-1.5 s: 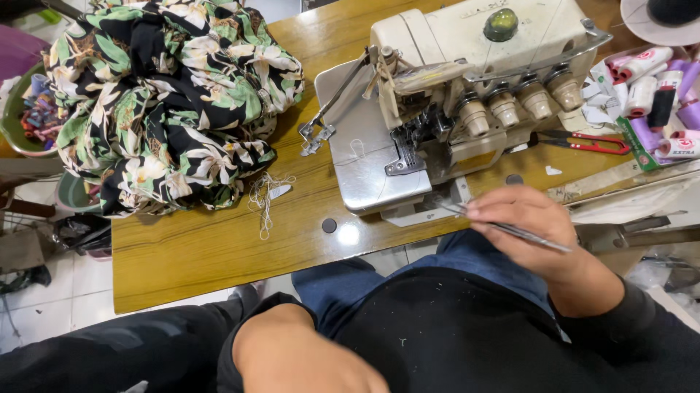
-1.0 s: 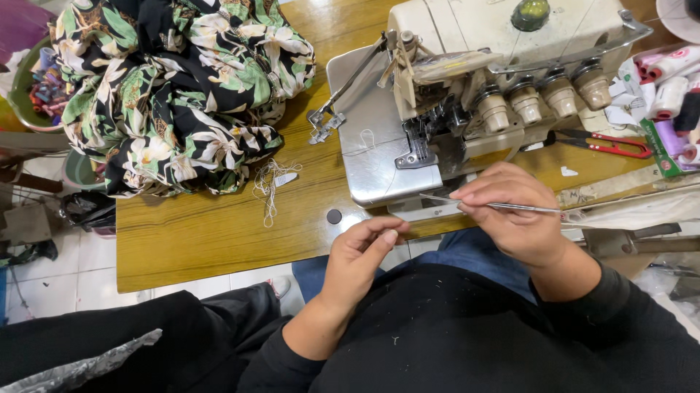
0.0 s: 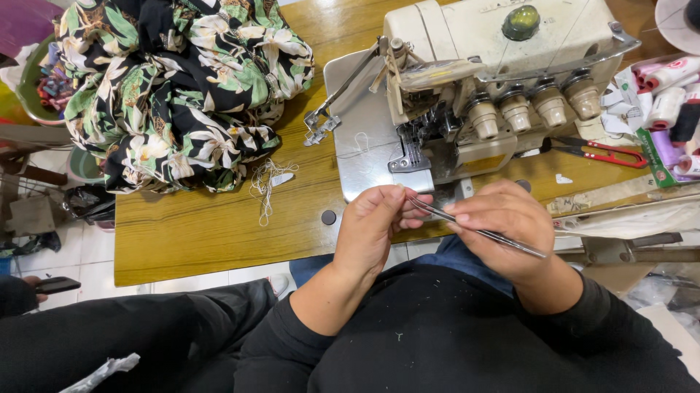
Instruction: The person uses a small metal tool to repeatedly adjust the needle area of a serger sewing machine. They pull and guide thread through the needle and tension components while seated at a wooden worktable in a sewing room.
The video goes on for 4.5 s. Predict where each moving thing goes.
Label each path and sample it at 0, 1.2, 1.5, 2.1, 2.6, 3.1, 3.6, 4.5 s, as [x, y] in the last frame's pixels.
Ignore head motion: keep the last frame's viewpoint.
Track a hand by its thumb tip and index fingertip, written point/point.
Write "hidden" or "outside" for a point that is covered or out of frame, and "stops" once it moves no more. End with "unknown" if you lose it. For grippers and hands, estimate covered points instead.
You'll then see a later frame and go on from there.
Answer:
metal tweezers: [479, 229] [494, 202] [463, 188] [454, 182] [452, 182] [454, 186] [457, 184] [457, 181]
small white paper piece: [282, 178] [273, 169] [293, 156] [279, 178] [279, 187] [384, 148] hidden hidden
tangle of white thread: [265, 186] [290, 174] [323, 205] [298, 193] [305, 200] [304, 197] stops
left hand: [399, 188]/[414, 195] [274, 176]/[273, 176] [290, 166]/[285, 167] [270, 177]/[263, 177] [265, 183]/[258, 187] [368, 146]/[366, 145] [400, 134]/[396, 131] [407, 138]/[405, 134]
right hand: [445, 222]/[453, 225] [462, 190]/[476, 196] [435, 178]/[447, 183] [427, 173]/[437, 174] [427, 172]/[435, 175] [429, 173]/[439, 177] [433, 171]/[438, 175] [438, 166]/[441, 170]

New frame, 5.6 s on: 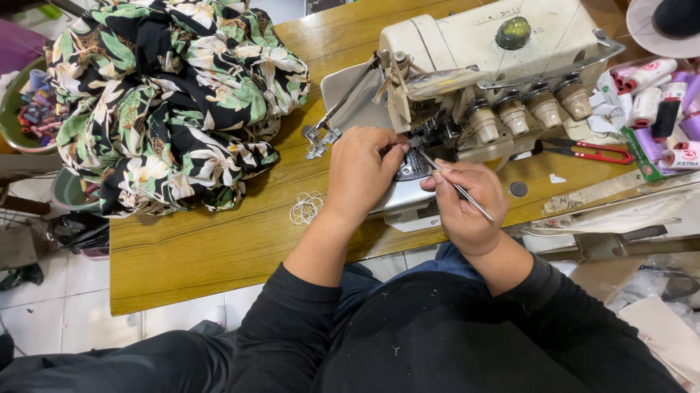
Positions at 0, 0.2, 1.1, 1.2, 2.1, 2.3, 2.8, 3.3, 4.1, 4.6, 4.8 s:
metal tweezers: [456, 186] [456, 185] [455, 185] [453, 185] [451, 188] [450, 188] [421, 208] [417, 209] [449, 202] stops
right hand: [434, 172]/[439, 177] [434, 173]/[440, 176] [435, 171]/[439, 176] [434, 171]/[439, 176] [433, 175]/[437, 177] [434, 175]/[438, 177] [412, 187]/[409, 181] [408, 188]/[405, 179] [429, 187]/[436, 189] [429, 187]/[436, 189] [432, 182]/[436, 185]

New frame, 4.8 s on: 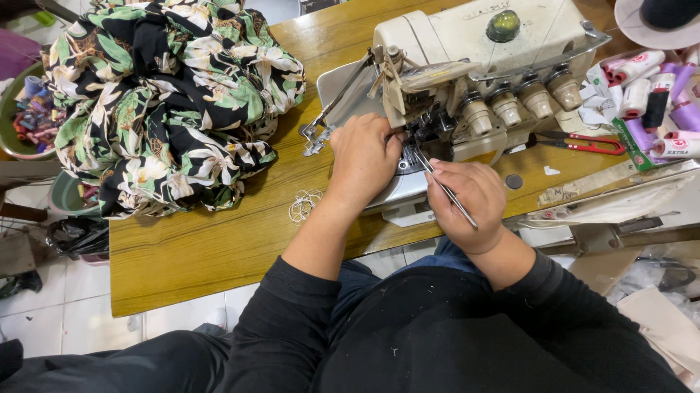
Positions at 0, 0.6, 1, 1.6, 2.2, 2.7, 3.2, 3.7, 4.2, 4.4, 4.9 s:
metal tweezers: [445, 189] [446, 182] [464, 199] [446, 189] [423, 203] [421, 207] [422, 209] [426, 234] [469, 203] [468, 207] [516, 222]
small white paper piece: hidden hidden [387, 139] hidden hidden hidden hidden [385, 124] [373, 140] [363, 146] [333, 149]
left hand: [400, 141]/[391, 146] [405, 140]/[397, 144] [385, 143]/[382, 146] [386, 141]/[384, 130] [381, 137]/[380, 134] [381, 138]/[381, 135] [383, 138]/[381, 134] [389, 151]/[388, 135] [378, 163]/[376, 152] [393, 183]/[363, 151] [350, 177]/[336, 155]
right hand: [428, 174]/[432, 177] [431, 170]/[434, 172] [441, 186]/[449, 188] [428, 177]/[428, 176] [417, 179]/[412, 174] [414, 181]/[411, 170] [412, 187]/[404, 179] [410, 218]/[406, 217] [444, 191]/[450, 192] [432, 197]/[442, 199] [487, 211]/[484, 213]

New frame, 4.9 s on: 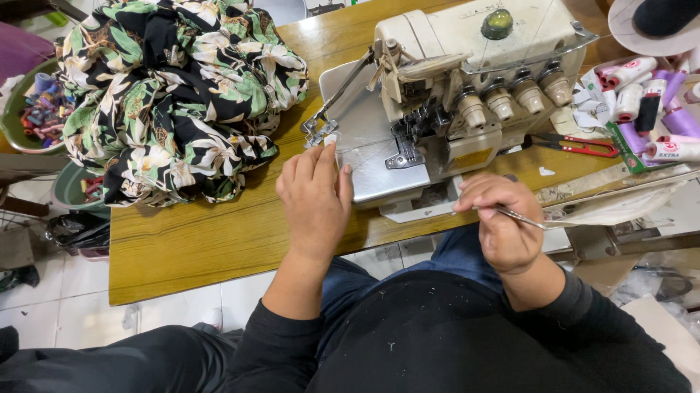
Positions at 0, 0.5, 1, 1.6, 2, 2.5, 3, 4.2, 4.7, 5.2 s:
metal tweezers: [505, 212] [397, 175] [439, 201] [494, 207] [483, 198] [440, 182] [439, 184] [447, 190] [465, 178] [422, 175]
small white paper piece: [330, 140] [332, 152] [381, 176] hidden hidden hidden hidden hidden hidden hidden
left hand: [347, 168]/[333, 147] [345, 180]/[335, 158] [380, 186]/[379, 167] [385, 131]/[377, 117] stops
right hand: [478, 201]/[475, 203] [397, 172]/[408, 162] [423, 199]/[424, 197] [476, 195]/[449, 188] [446, 190]/[450, 183] [420, 163]/[422, 164] [422, 165]/[419, 169] [420, 173]/[423, 177] [446, 177]/[438, 169] [416, 170]/[421, 169]

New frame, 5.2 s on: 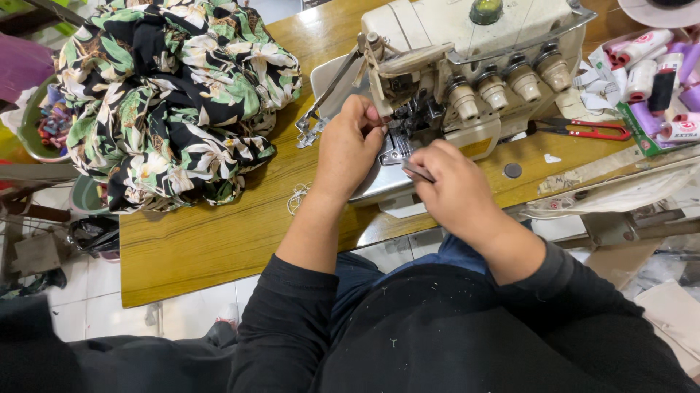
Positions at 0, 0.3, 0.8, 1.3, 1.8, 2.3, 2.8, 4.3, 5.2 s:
metal tweezers: [419, 171] [452, 189] [399, 284] [519, 263] [561, 265] [566, 131] [594, 176] hidden hidden
red-handled thread snips: [583, 129] [583, 129] [583, 129] [583, 129] [583, 129] [557, 125] [561, 183] [572, 130] [572, 130]
left hand: [383, 129]/[372, 117] [383, 130]/[372, 118] [331, 136]/[333, 131] [434, 251]/[438, 245] [472, 234]/[486, 209] [415, 223]/[421, 217] [427, 230]/[426, 228] [449, 230]/[446, 228] [429, 237]/[428, 235]
right hand: [412, 166]/[417, 165] [432, 168]/[430, 168] [400, 259]/[391, 251] [477, 279]/[477, 290] [534, 263]/[527, 274] [587, 147]/[576, 118] [575, 177]/[562, 172] [430, 165]/[410, 145] [431, 166]/[416, 149]

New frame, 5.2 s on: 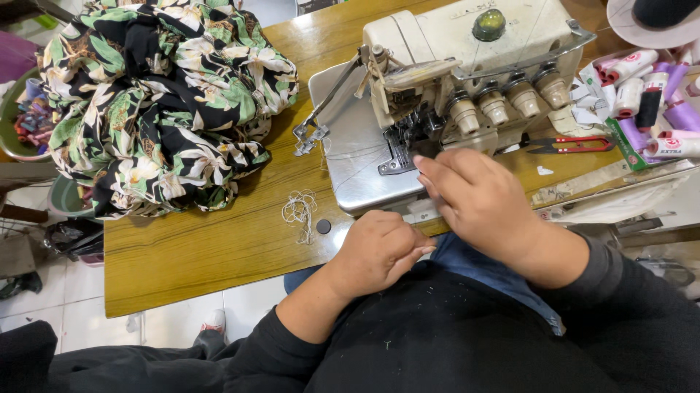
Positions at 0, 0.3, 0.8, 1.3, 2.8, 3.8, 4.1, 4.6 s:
metal tweezers: hidden [486, 185] [438, 170] [436, 178] [438, 203] hidden hidden [501, 239]
left hand: [428, 248]/[427, 245] [438, 244]/[432, 242] [443, 240]/[436, 236] [426, 230]/[420, 225] [398, 247]/[388, 246] [383, 234]/[377, 234] [380, 248]/[379, 245] [381, 199]/[392, 191]
right hand: [431, 178]/[417, 159] [447, 181]/[451, 173] [422, 154]/[421, 156] [421, 158]/[417, 158] [427, 182]/[420, 174] [399, 168]/[392, 149] [397, 185]/[386, 166] [486, 243]/[451, 217]

